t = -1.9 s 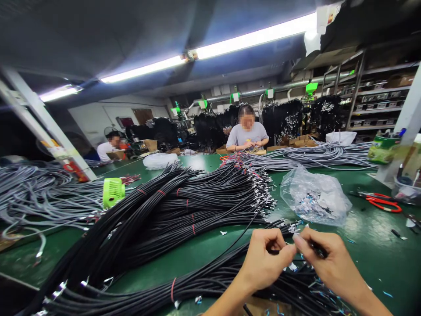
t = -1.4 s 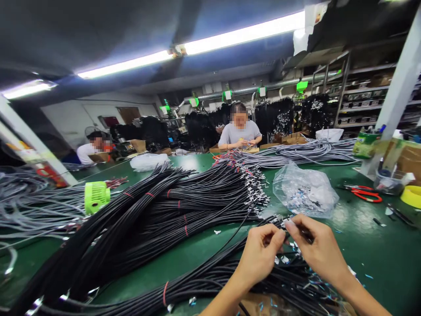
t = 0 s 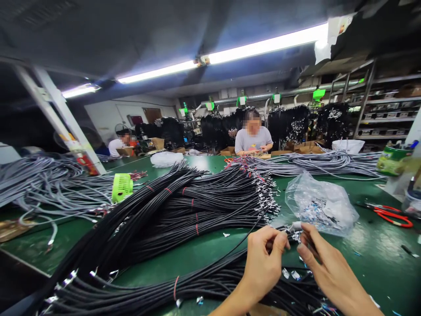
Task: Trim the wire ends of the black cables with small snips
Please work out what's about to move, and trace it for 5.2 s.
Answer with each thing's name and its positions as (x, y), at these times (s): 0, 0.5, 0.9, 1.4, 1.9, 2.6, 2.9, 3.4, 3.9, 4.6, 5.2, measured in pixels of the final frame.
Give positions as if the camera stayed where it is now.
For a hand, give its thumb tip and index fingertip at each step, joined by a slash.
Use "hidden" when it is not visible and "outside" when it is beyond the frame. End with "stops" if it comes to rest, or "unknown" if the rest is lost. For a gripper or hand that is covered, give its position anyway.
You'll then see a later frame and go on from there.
small black snips: (312, 251) (321, 259) (320, 260) (330, 259) (336, 265) (341, 261) (341, 260) (335, 271) (330, 276) (340, 258) (334, 262)
black cable with exposed wire ends: (270, 245) (277, 248) (278, 249) (289, 248) (297, 257) (297, 250) (297, 248) (291, 256) (286, 259) (287, 251) (295, 247)
left hand: (285, 233)/(290, 252) (289, 238)/(294, 259) (291, 243)/(292, 248) (295, 241)/(290, 265) (300, 248)/(289, 271) (298, 243)/(293, 267) (301, 246)/(292, 271) (309, 251)/(306, 264) (298, 255)/(301, 266) (307, 252)/(301, 261) (305, 248)/(297, 266)
right hand: (298, 243)/(296, 232) (300, 245)/(291, 237) (298, 246)/(290, 238) (303, 247)/(294, 240) (308, 252)/(307, 260) (308, 249)/(304, 240) (306, 248)/(299, 238) (311, 251)/(306, 240) (308, 257)/(297, 250) (309, 244)/(306, 232) (309, 249)/(306, 237)

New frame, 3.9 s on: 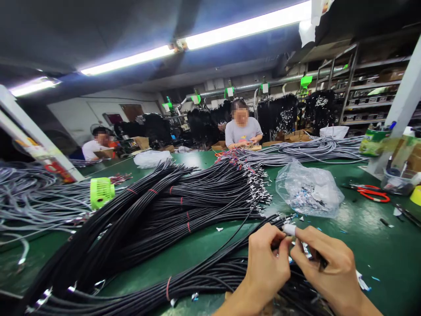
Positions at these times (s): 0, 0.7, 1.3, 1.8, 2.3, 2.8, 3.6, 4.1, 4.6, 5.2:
small black snips: (318, 257) (328, 238) (322, 243) (324, 251) (304, 242) (310, 248) (311, 248) (315, 240) (317, 247) (314, 249)
black cable with exposed wire ends: (276, 246) (277, 237) (285, 233) (257, 224) (270, 233) (275, 236) (275, 234) (272, 235) (280, 242) (282, 241)
left hand: (288, 240)/(291, 250) (297, 237)/(291, 246) (294, 233)/(288, 251) (269, 221)/(270, 232) (268, 229)/(275, 237) (269, 231)/(278, 236) (271, 234)/(281, 240) (275, 230)/(282, 243) (297, 243)/(286, 252) (281, 237)/(283, 249)
right hand: (297, 241)/(286, 237) (298, 229)/(295, 217) (298, 234)/(295, 222) (295, 237)/(292, 228) (289, 237)/(283, 227) (287, 240)/(279, 229) (284, 240)/(274, 236) (289, 236)/(289, 234) (294, 237)/(292, 243) (296, 237)/(294, 245)

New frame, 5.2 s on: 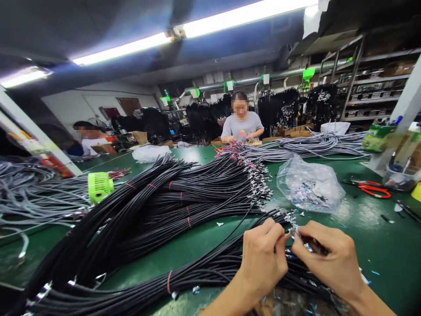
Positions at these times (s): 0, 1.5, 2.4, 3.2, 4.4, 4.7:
small black snips: (316, 246) (316, 229) (311, 243) (315, 244) stops
black cable with exposed wire ends: (283, 238) (280, 228) (270, 235) stops
left hand: (283, 235)/(284, 246) (290, 231)/(294, 229) (274, 241)/(292, 251) (275, 241)/(294, 249) (278, 234)/(285, 231) (277, 234)/(283, 232)
right hand: (298, 234)/(296, 242) (291, 222)/(292, 235) (292, 238)/(283, 231) (293, 236)/(284, 230) (291, 234)/(282, 227) (293, 237)/(285, 228)

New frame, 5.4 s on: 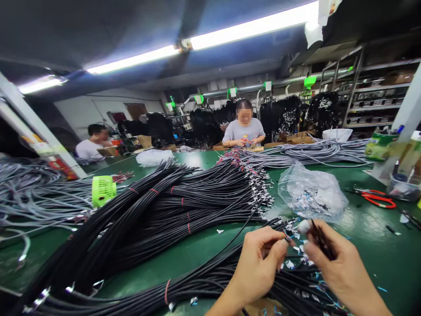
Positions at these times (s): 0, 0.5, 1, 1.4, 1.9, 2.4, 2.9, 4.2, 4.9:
small black snips: (322, 241) (314, 234) (314, 245) (324, 239) (320, 247) (320, 249) (321, 242) (339, 234) (319, 241)
black cable with exposed wire ends: (274, 245) (278, 245) (283, 240) (281, 254) (279, 251) (282, 257) (281, 247) (276, 245) (277, 246)
left hand: (291, 241)/(295, 255) (293, 246)/(294, 249) (289, 237)/(289, 265) (293, 252)/(293, 264) (290, 247)/(289, 261) (297, 252)/(295, 268) (291, 241)/(291, 263) (288, 239)/(287, 261) (290, 240)/(288, 255)
right hand: (298, 238)/(297, 236) (296, 234)/(300, 249) (294, 235)/(297, 245) (303, 229)/(314, 240) (299, 236)/(302, 246) (307, 232)/(308, 242) (297, 238)/(300, 252) (317, 222)/(320, 229) (298, 238)/(296, 245)

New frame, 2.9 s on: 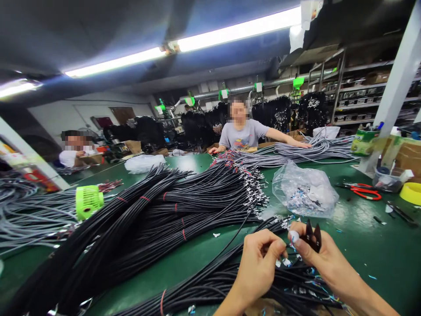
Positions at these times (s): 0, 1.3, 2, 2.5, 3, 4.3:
small black snips: (313, 238) (330, 229) (311, 237) (327, 235) (348, 219) (378, 213)
right hand: (290, 236)/(294, 250) (309, 219)/(312, 225) (292, 236)/(290, 243) (305, 225)/(308, 230) (320, 211)/(325, 221) (340, 205)/(343, 209)

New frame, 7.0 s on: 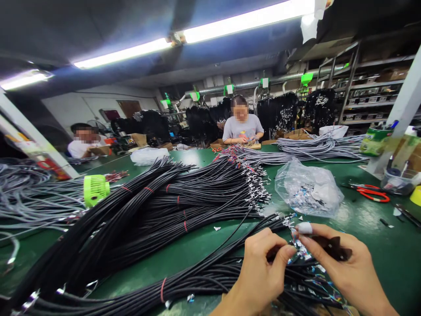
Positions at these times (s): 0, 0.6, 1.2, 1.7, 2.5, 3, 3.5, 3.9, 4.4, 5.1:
small black snips: (334, 248) (331, 253) (330, 253) (330, 236) (341, 238) (339, 243) (336, 250) (335, 246) (335, 245) (333, 242)
left hand: (291, 245)/(291, 260) (291, 246)/(291, 261) (287, 238)/(283, 270) (291, 246)/(294, 255) (289, 240)/(293, 260) (285, 238)/(290, 259) (290, 247)/(289, 259) (292, 246)/(291, 262) (290, 251)/(287, 264) (287, 239)/(278, 267)
right hand: (301, 239)/(298, 232) (302, 241)/(298, 234) (299, 241)/(296, 232) (297, 235)/(298, 232) (306, 228)/(304, 219) (301, 238)/(297, 226) (300, 240)/(299, 230) (301, 236)/(298, 225) (298, 241)/(295, 230) (297, 235)/(293, 225)

